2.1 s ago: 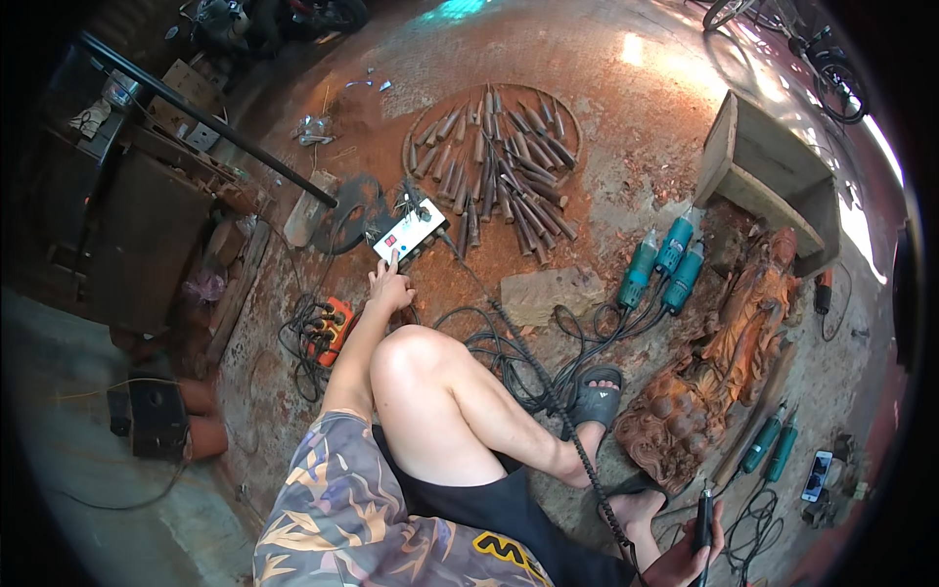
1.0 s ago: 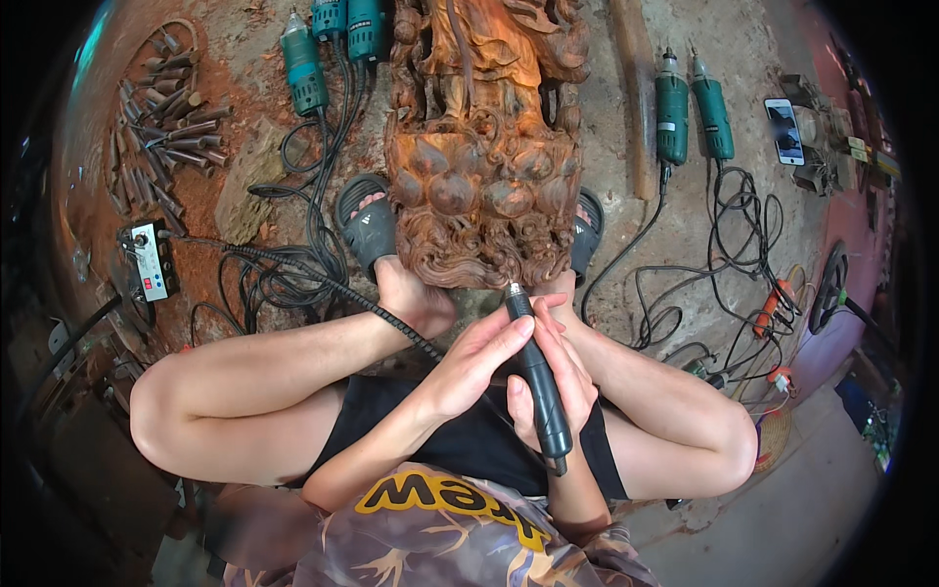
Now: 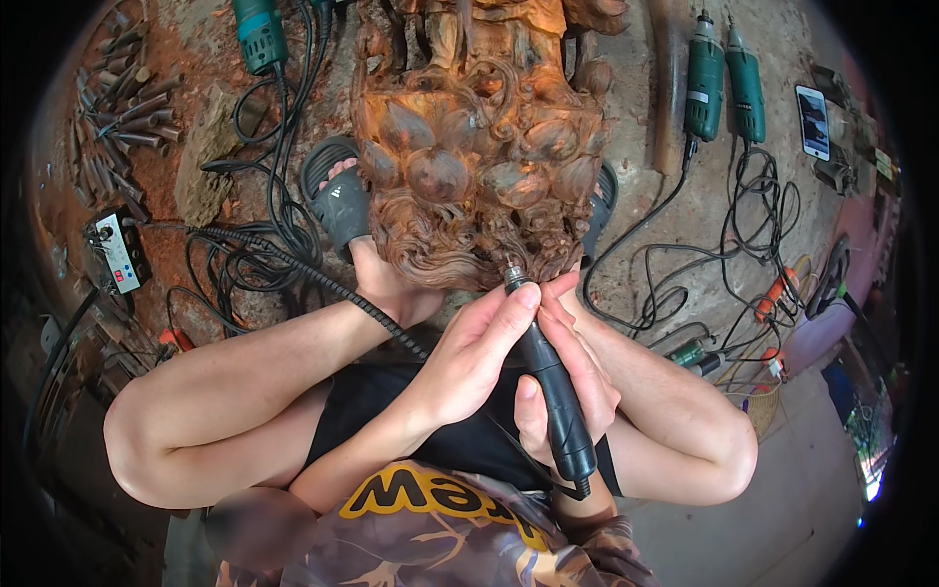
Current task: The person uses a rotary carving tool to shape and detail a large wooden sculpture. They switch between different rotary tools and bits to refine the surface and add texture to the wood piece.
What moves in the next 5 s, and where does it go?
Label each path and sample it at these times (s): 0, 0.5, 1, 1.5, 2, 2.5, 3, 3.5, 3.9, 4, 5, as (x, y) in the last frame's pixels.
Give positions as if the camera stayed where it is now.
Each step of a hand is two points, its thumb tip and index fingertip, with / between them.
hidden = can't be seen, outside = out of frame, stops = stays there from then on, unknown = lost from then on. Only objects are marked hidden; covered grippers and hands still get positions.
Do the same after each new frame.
black rotary carving handpiece: (552, 382) (590, 388) (582, 385) (580, 378) (576, 376) (581, 372) (594, 375) (557, 394) (554, 389) (554, 390) (548, 395)
left hand: (519, 285)/(564, 312) (548, 297)/(584, 281) (538, 285)/(578, 287) (537, 285)/(581, 286) (535, 285)/(580, 280) (537, 283)/(578, 281) (546, 286)/(586, 291) (518, 301)/(575, 321) (515, 292)/(568, 334) (511, 290)/(568, 331) (512, 294)/(571, 325)
right hand: (514, 385)/(545, 306) (558, 405)/(578, 302) (552, 376)/(570, 284) (550, 378)/(568, 280) (545, 383)/(564, 281) (547, 380)/(563, 282) (556, 379)/(570, 286) (517, 380)/(536, 320) (515, 374)/(532, 316) stops

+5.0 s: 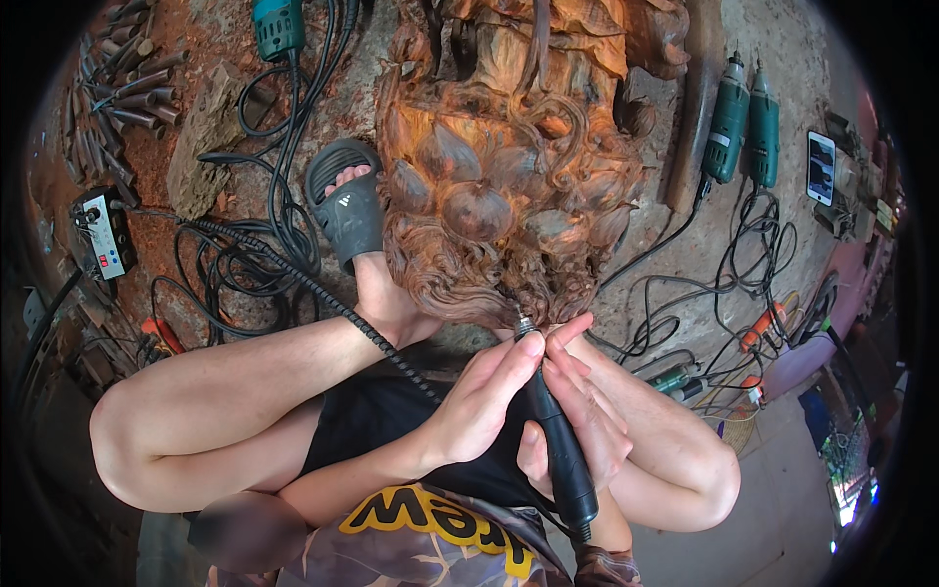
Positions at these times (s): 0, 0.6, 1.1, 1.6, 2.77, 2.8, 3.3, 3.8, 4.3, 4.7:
black rotary carving handpiece: (556, 431) (553, 427) (548, 424) (552, 429) (535, 432) (535, 432) (540, 431) (549, 431) stops
left hand: (529, 331)/(579, 362) (531, 336)/(581, 341) (525, 328)/(575, 349) (529, 335)/(577, 335) (526, 342)/(556, 342) (526, 342)/(555, 341) (531, 347)/(560, 319) (544, 350)/(566, 318) stops
right hand: (519, 412)/(544, 359) (517, 416)/(543, 363) (513, 412)/(538, 359) (516, 413)/(542, 360) (498, 433)/(537, 369) (498, 431)/(537, 369) (502, 436)/(539, 371) (510, 437)/(548, 371) (510, 440)/(552, 369) (516, 423)/(557, 366)

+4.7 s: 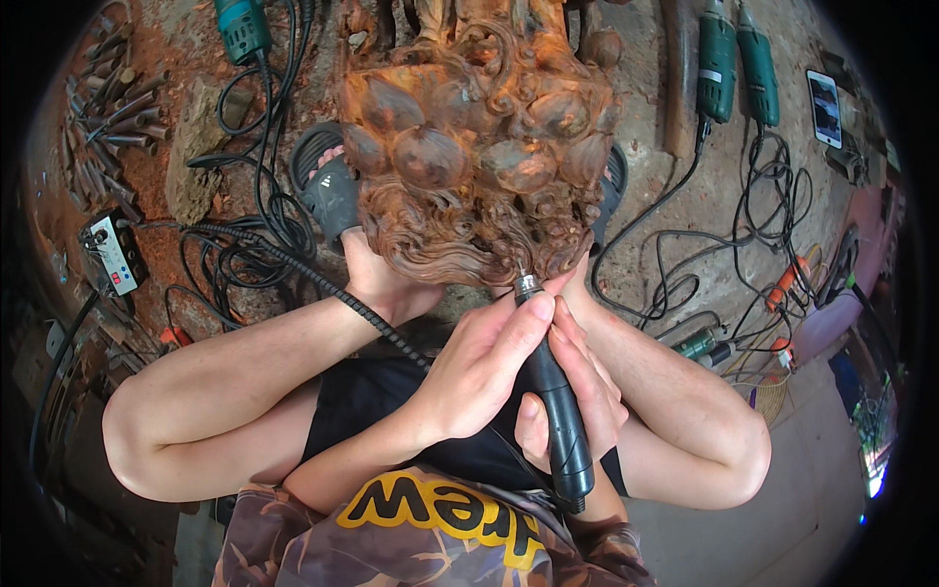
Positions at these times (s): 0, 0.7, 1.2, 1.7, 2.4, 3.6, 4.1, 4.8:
black rotary carving handpiece: (555, 393) (549, 391) (548, 390) (541, 395) (558, 450) (627, 438) (596, 403) (582, 383)
large carved wooden statue: (478, 120) (478, 120) (478, 120) (478, 120) (478, 120) outside (515, 105) (515, 105)
left hand: (540, 303)/(564, 282) (526, 296)/(556, 289) (525, 292)/(557, 290) (509, 292)/(549, 300) (294, 199)/(322, 196) (406, 155)/(353, 116) (600, 321)/(634, 336) (583, 281)/(616, 300)
right hand: (512, 391)/(550, 324) (506, 386)/(542, 320) (506, 382)/(541, 317) (503, 379)/(534, 316) (517, 440)/(573, 388) (607, 439)/(642, 368) (561, 393)/(612, 330) (544, 364)/(597, 304)

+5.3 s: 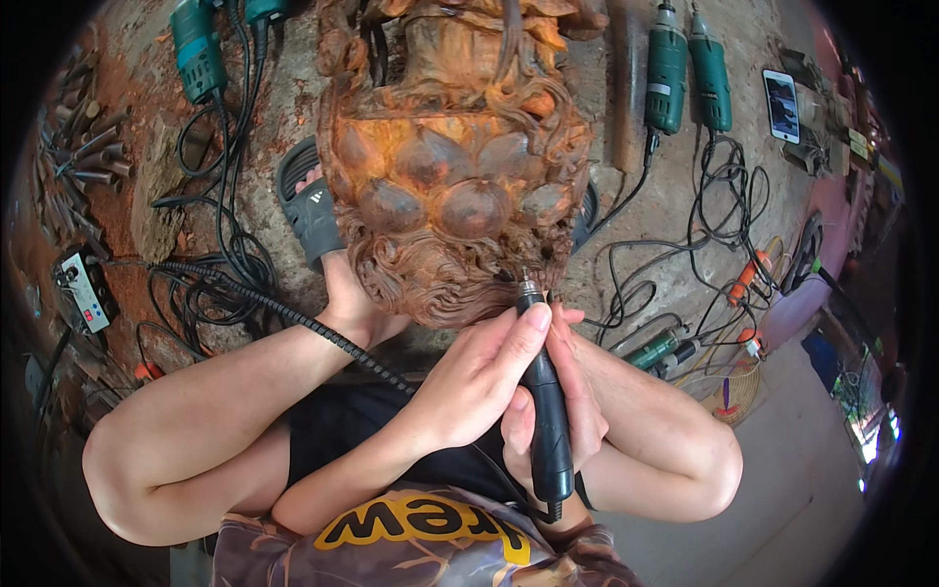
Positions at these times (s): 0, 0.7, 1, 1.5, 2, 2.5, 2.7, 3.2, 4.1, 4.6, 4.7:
black rotary carving handpiece: (546, 399) (543, 401) (542, 398) (532, 409) (525, 407) (523, 404) (525, 404) (523, 406) (525, 403) stops
left hand: (532, 307)/(568, 318) (525, 309)/(572, 318) (531, 307)/(572, 319) (516, 325)/(553, 315) (504, 316)/(537, 316) (505, 312)/(540, 333) (505, 312)/(538, 338) (502, 314)/(528, 328) (494, 314)/(537, 327) (496, 310)/(537, 338) (501, 308)/(542, 340)
right hand: (504, 387)/(551, 323) (503, 390)/(551, 328) (500, 388)/(552, 321) (489, 418)/(530, 342) (482, 393)/(520, 335) (484, 390)/(525, 332) (484, 392)/(523, 334) (483, 393)/(518, 334) (482, 392)/(516, 330) (484, 391)/(522, 329) (486, 389)/(524, 327)

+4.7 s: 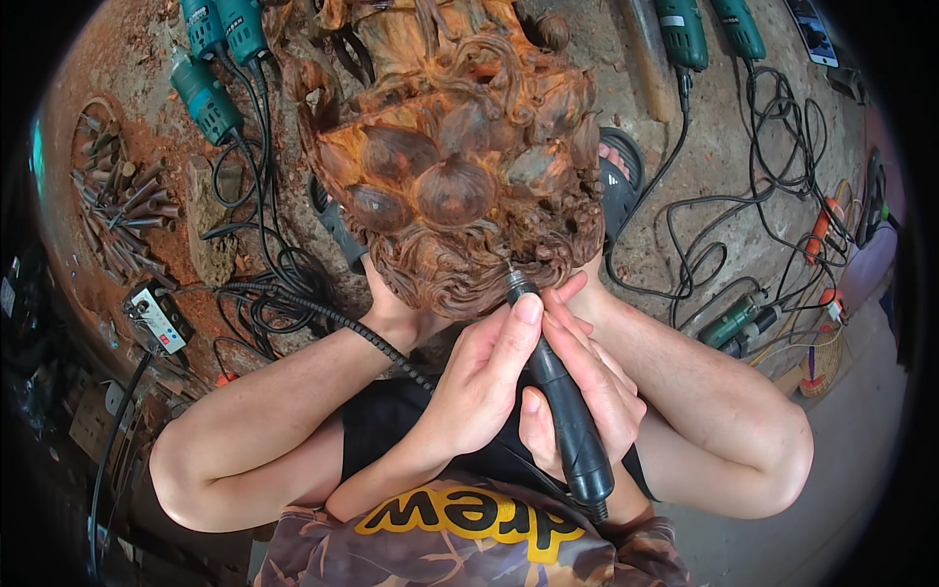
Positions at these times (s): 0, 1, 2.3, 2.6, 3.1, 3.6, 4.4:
black rotary carving handpiece: (563, 396) (558, 412) (653, 418) (653, 415) (598, 442) (563, 402) (575, 401)
left hand: (522, 293)/(582, 323) (530, 316)/(584, 329) outside outside (559, 368)/(625, 360) (518, 324)/(591, 305) (524, 316)/(588, 296)
right hand: (514, 381)/(547, 312) (515, 403)/(546, 337) (637, 418)/(665, 343) (633, 419)/(659, 341) (550, 443)/(579, 389) (537, 397)/(559, 322) unknown

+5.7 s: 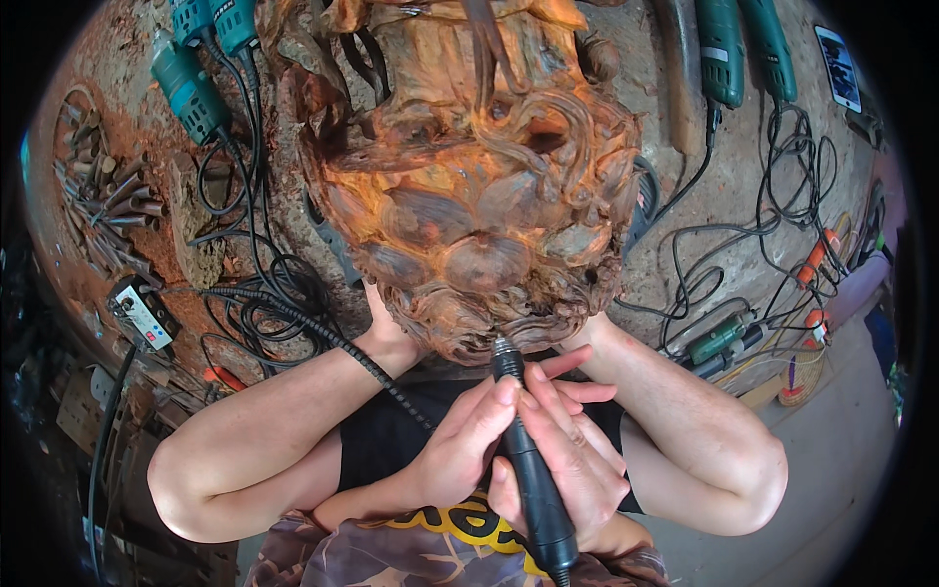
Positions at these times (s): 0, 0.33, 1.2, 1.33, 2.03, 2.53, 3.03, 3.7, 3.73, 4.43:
black rotary carving handpiece: (533, 462) (547, 455) (564, 454) (575, 450) (590, 444) (576, 477) (339, 493) hidden hidden hidden
left hand: (507, 370)/(583, 384) (508, 369)/(591, 389) (537, 371)/(611, 385) (543, 365)/(611, 373) (561, 364)/(613, 352) (570, 413)/(616, 414) (220, 476)/(292, 484) (179, 328)/(167, 329) (186, 321)/(174, 322) (160, 306)/(161, 309)
right hand: (496, 449)/(524, 389) (507, 454)/(543, 384) (521, 448)/(553, 386) (529, 455)/(565, 382) (547, 439)/(576, 377) (530, 486)/(575, 440) (521, 459)/(557, 459) (577, 412)/(595, 392) (581, 408)/(601, 386) (579, 397)/(590, 366)

